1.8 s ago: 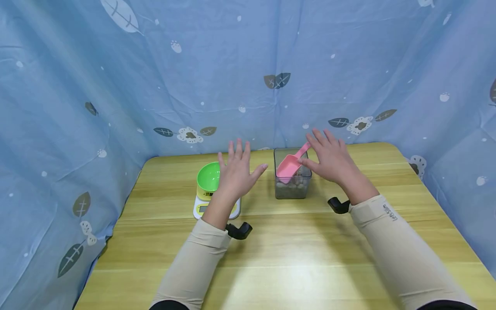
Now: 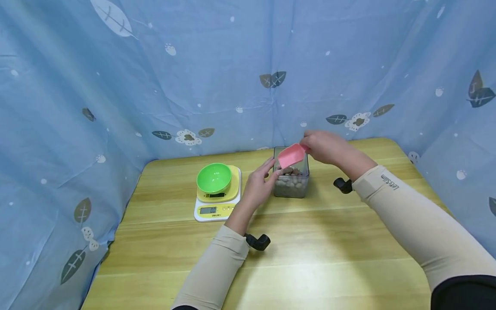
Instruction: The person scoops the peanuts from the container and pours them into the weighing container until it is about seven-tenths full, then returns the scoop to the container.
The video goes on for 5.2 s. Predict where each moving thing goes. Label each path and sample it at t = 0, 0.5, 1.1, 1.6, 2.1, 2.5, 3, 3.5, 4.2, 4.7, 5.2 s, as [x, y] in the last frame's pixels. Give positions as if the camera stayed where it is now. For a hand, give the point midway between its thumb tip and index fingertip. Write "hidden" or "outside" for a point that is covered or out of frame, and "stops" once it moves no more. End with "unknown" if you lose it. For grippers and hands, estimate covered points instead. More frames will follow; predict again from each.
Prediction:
pink plastic scoop: [293, 155] [298, 155] [295, 159] [293, 161] [292, 165] [294, 163] [288, 164] [292, 162] [298, 157] [294, 152] [262, 152]
left hand: [276, 164] [277, 166] [277, 163] [279, 166] [279, 165] [279, 166] [279, 165] [279, 166] [279, 165] [270, 162] [231, 166]
right hand: [303, 153] [308, 152] [304, 159] [302, 161] [300, 165] [301, 167] [295, 166] [298, 163] [307, 159] [303, 152] [271, 152]

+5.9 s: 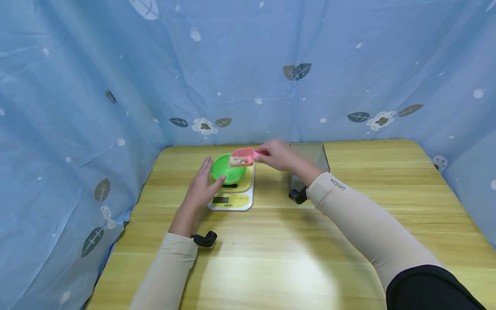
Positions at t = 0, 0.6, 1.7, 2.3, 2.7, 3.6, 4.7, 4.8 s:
pink plastic scoop: [245, 157] [239, 165] [238, 166] [247, 158] [276, 145] [317, 150] [309, 158] [310, 159]
right hand: [251, 158] [243, 166] [247, 164] [253, 159] [285, 149] [326, 149] [317, 158] [318, 158]

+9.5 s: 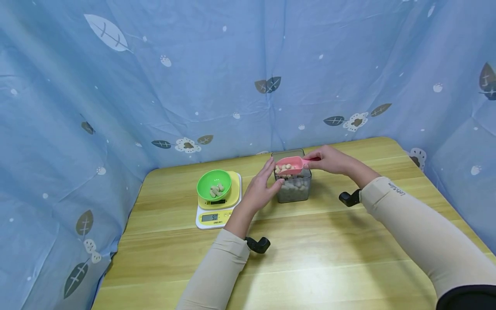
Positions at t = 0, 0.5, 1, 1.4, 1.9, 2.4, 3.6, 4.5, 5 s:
pink plastic scoop: [292, 165] [294, 164] [295, 158] [279, 155] [246, 162] [225, 174] [224, 176] [270, 151] [297, 153]
left hand: [277, 169] [277, 169] [274, 167] [249, 167] [208, 176] [198, 184] unknown
right hand: [300, 165] [302, 163] [303, 157] [288, 154] [254, 161] [231, 172] [231, 172] [277, 151] [305, 152]

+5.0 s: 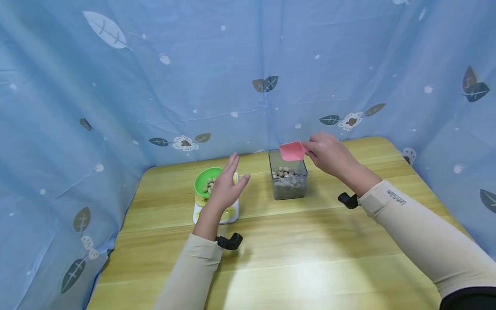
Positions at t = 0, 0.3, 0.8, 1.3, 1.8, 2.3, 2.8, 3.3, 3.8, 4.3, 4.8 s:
pink plastic scoop: [294, 151] [293, 159] [292, 163] [286, 170] [287, 171] [287, 170] [286, 170] [289, 162] [287, 169] stops
left hand: [242, 164] [263, 164] [274, 165] stops
right hand: [301, 150] [300, 156] [301, 159] [293, 170] [294, 169] [293, 168] [293, 168] [294, 159] [292, 167] stops

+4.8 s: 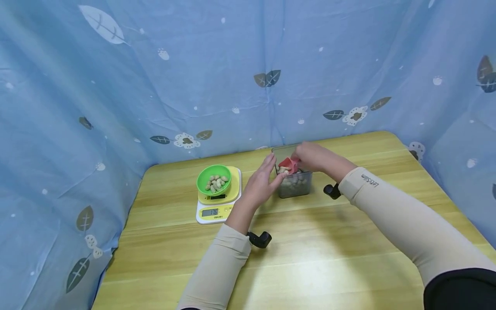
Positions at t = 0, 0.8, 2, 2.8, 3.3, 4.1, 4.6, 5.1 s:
pink plastic scoop: [288, 165] [296, 162] [296, 149] [238, 156] [223, 173] [222, 177] [229, 166] [251, 156]
left hand: [279, 164] [279, 164] [263, 161] [202, 179] [198, 183] unknown
right hand: [296, 166] [304, 161] [307, 147] [247, 157] [229, 173] [228, 172] [236, 163] [259, 155]

